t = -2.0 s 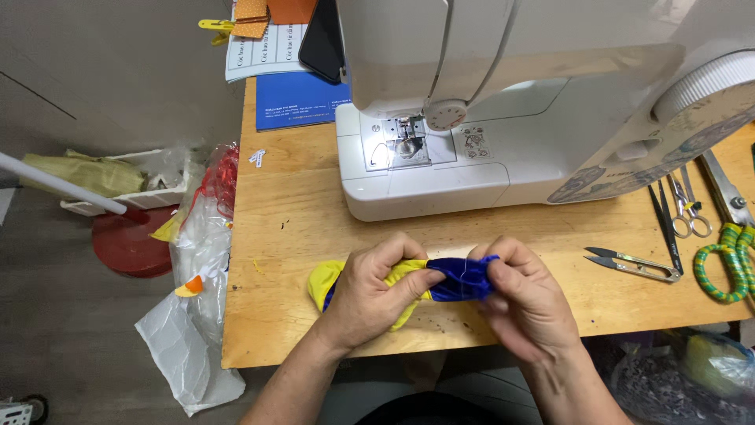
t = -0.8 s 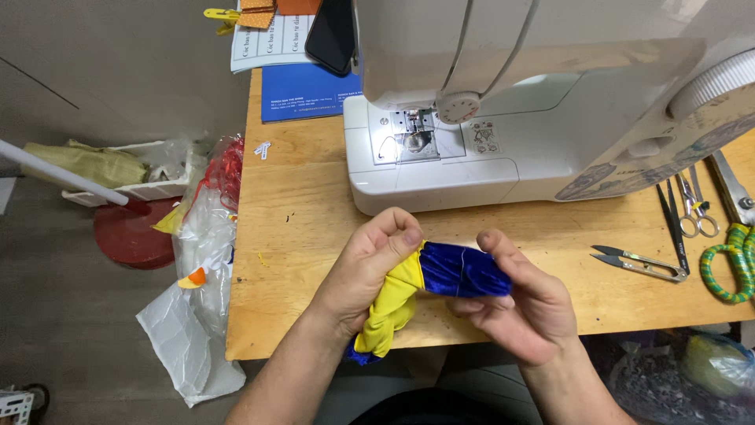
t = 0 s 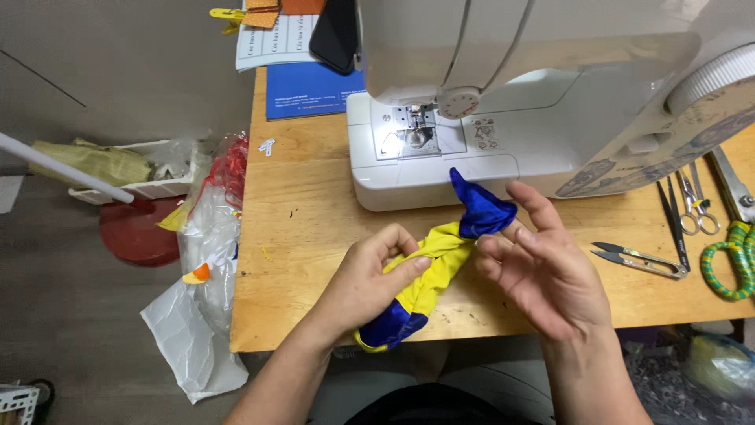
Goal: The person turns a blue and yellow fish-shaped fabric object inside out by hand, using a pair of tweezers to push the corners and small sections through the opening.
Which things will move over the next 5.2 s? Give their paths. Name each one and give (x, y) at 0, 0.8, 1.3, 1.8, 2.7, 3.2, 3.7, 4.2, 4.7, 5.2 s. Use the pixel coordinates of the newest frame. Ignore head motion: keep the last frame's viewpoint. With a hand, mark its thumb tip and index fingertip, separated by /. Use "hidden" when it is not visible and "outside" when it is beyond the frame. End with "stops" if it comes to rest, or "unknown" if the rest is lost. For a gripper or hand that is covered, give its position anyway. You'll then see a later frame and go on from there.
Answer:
blue and yellow fabric fish: (439, 262) (467, 275) (481, 284) (484, 280) (439, 254) (422, 253) (417, 269) (409, 264) (411, 261) (375, 267)
left hand: (427, 261)/(416, 262) (434, 280)/(425, 283) (461, 296)/(450, 281) (447, 291)/(447, 263) (385, 265)/(416, 252) (460, 253)/(459, 216) (408, 204)/(409, 187) (383, 199)/(389, 204) (391, 204)/(393, 211) (470, 275)/(455, 272)
right hand: (515, 234)/(511, 188) (501, 289)/(494, 292) (511, 312)/(503, 307) (514, 317)/(510, 311) (523, 252)/(526, 240) (467, 269)/(487, 265) (479, 302)/(489, 270) (455, 306)/(471, 310) (487, 285)/(498, 279) (490, 272)/(503, 271)

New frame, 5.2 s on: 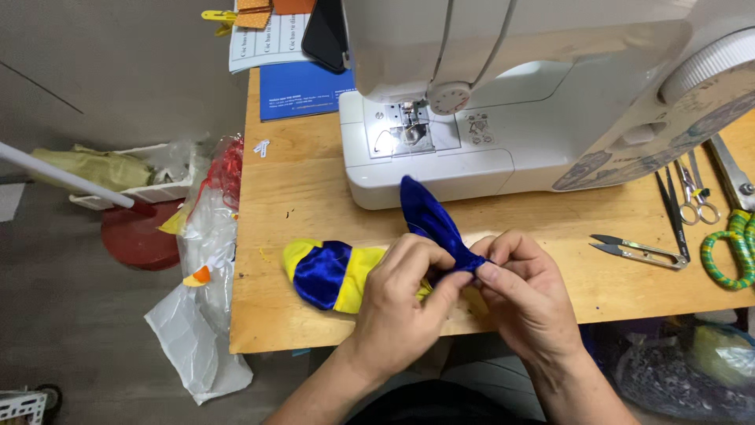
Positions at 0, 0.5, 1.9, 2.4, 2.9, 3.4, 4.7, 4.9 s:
blue and yellow fabric fish: (368, 267) (412, 295) (402, 264) (423, 279) (413, 265) (370, 270) stops
left hand: (463, 273)/(448, 270) (436, 252)/(433, 258) (421, 247)/(425, 246) (436, 243)/(440, 247) (445, 252)/(448, 253) (449, 248)/(443, 254) (461, 257)/(463, 251) (449, 249)/(454, 251)
right hand: (485, 268)/(498, 267) (483, 275)/(453, 264) (469, 270)/(480, 257) (479, 261)/(487, 251) (461, 275)/(472, 257) (501, 262)/(504, 260) (477, 267)/(488, 231) (471, 268)/(492, 240)

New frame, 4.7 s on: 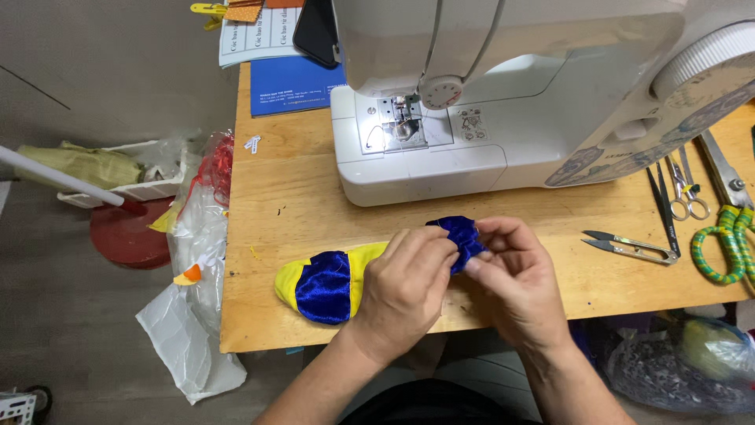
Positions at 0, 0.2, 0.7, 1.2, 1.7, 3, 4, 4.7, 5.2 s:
blue and yellow fabric fish: (366, 262) (363, 266) (365, 270) (369, 267) (370, 263) (368, 256) (372, 253) (361, 246) (362, 246)
left hand: (451, 254)/(454, 247) (439, 246)/(444, 247) (444, 256)/(447, 256) (448, 265)/(448, 252) (461, 272)/(463, 254) (458, 253)/(457, 259) (457, 253)/(453, 260) (426, 249)/(433, 250) (434, 243)/(427, 262)
right hand: (468, 264)/(479, 227) (462, 265)/(484, 236) (454, 272)/(457, 265) (495, 284)/(506, 279) (499, 282)/(501, 271) (460, 276)/(453, 265) (484, 284)/(463, 274) (493, 291)/(469, 280) (469, 296)/(466, 290)

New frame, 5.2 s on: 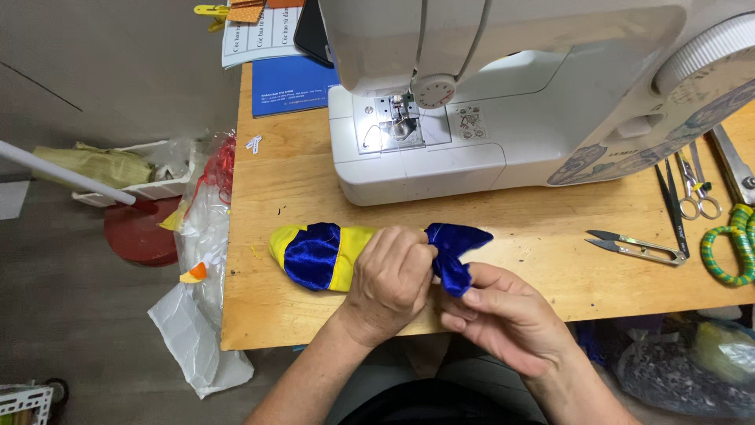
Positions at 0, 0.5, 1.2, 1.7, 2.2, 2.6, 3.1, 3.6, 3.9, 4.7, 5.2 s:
blue and yellow fabric fish: (356, 248) (375, 243) (368, 239) (362, 243) (360, 238) (359, 241) (360, 241) (360, 241) (356, 235) (347, 241) (393, 268)
black tweezers: (672, 209) (672, 209) (672, 209) (669, 176) (694, 244) (543, 249) (522, 256) (515, 270) (491, 264) (462, 272) (457, 267)
left hand: (428, 245)/(421, 265) (464, 268)/(470, 249) (445, 247)/(440, 243) (448, 245)/(443, 239) (426, 238)/(427, 229) (421, 239)/(421, 232) (421, 241)/(421, 232) (434, 249)/(432, 239) (426, 243)/(421, 236) (430, 241)/(422, 238) (411, 214)/(410, 224)
right hand: (464, 298)/(461, 292) (482, 278)/(458, 261) (659, 220)/(678, 215) (669, 196)/(678, 192) (705, 245)/(737, 203) (551, 255)/(553, 246) (534, 261)/(528, 254) (512, 277)/(518, 267) (495, 287)/(499, 265) (472, 289)/(465, 282) (469, 288)/(462, 281)

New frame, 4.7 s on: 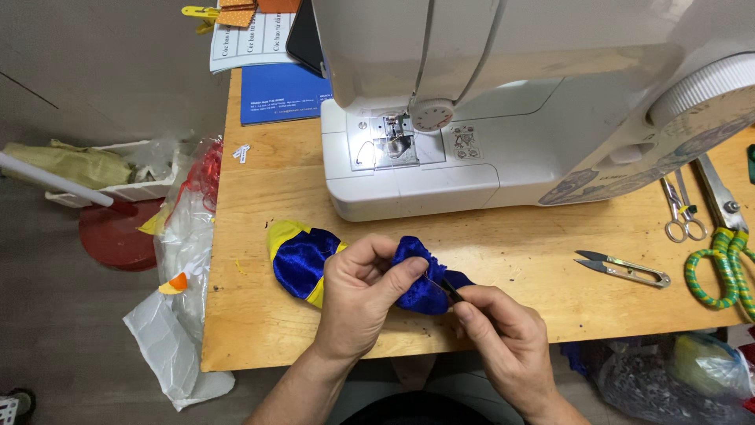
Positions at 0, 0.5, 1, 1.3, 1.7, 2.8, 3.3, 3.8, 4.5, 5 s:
blue and yellow fabric fish: (336, 262) (385, 293) (344, 289) (390, 301) (378, 296) (424, 343) (423, 309) (440, 325) (383, 298) (399, 287)
black tweezers: (454, 295) (449, 290) (456, 295) (451, 289) (448, 285) (606, 225) (565, 203) (552, 258) (531, 342) (444, 267)
left hand: (422, 264)/(414, 260) (404, 238)/(403, 247) (443, 263)/(437, 271) (416, 237)/(419, 241) (402, 231)/(415, 242) (318, 213)/(327, 229) (388, 238)/(374, 226) (437, 267)/(428, 224) (361, 293)/(379, 269) (319, 320)/(332, 253)
right hand: (463, 311)/(456, 303) (460, 310)/(453, 302) (463, 312)/(453, 316) (463, 310)/(455, 306) (464, 306)/(454, 306) (523, 251)/(500, 273) (494, 232)/(495, 237) (469, 271)/(481, 275) (491, 290)/(474, 261) (435, 265)/(420, 247)

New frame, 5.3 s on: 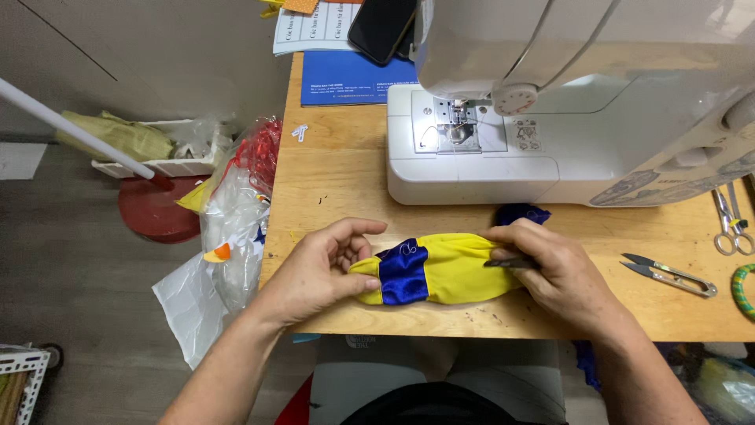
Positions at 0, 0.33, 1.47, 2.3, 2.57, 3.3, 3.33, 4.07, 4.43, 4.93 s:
blue and yellow fabric fish: (453, 267) (468, 269) (479, 285) (493, 281) (503, 275) (496, 281) (496, 281) (469, 281) (464, 274) (457, 247)
black tweezers: (512, 263) (537, 286) (582, 261) (593, 261) (594, 253) (602, 231) stops
metal thread snips with black blades: (669, 275) (669, 275) (669, 275) (669, 275) (669, 275) (669, 275) (631, 263) hidden hidden (425, 275)
left hand: (381, 289)/(382, 230) (391, 280)/(399, 259) (415, 299)/(423, 252) (447, 299)/(463, 245) (479, 271)/(475, 276) (383, 221)/(405, 217) (376, 221)/(398, 215) (352, 274)/(355, 276) (349, 262)/(353, 271) (363, 278)/(368, 289)
right hand: (501, 253)/(483, 237) (521, 260)/(500, 240) (512, 254)/(506, 253) (519, 251)/(514, 254) (524, 231)/(519, 240) (627, 255)/(641, 225) (640, 262)/(654, 230) unknown

